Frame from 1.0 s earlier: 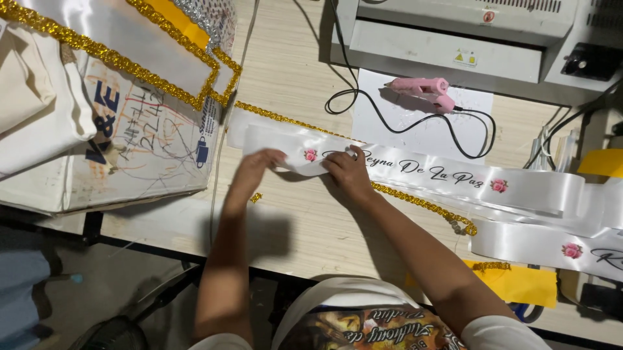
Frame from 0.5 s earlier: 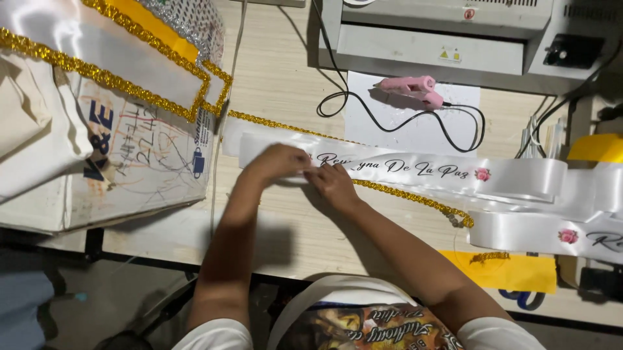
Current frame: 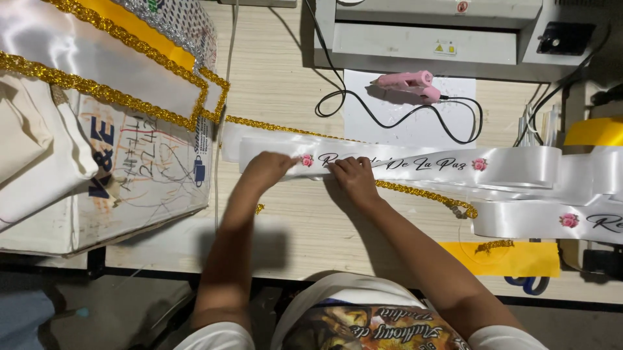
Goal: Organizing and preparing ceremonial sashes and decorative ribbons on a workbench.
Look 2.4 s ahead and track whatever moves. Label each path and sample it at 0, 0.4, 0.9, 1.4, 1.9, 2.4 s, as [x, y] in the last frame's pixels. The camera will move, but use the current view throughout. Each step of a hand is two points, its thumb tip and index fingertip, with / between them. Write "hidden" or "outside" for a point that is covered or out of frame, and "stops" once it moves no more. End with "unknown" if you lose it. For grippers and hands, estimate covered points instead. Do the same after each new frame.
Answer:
left hand: [295, 164]/[288, 170] [301, 163]/[298, 140] [299, 165]/[296, 141] [302, 159]/[302, 160] [293, 170]/[289, 164] [296, 152]/[291, 151]

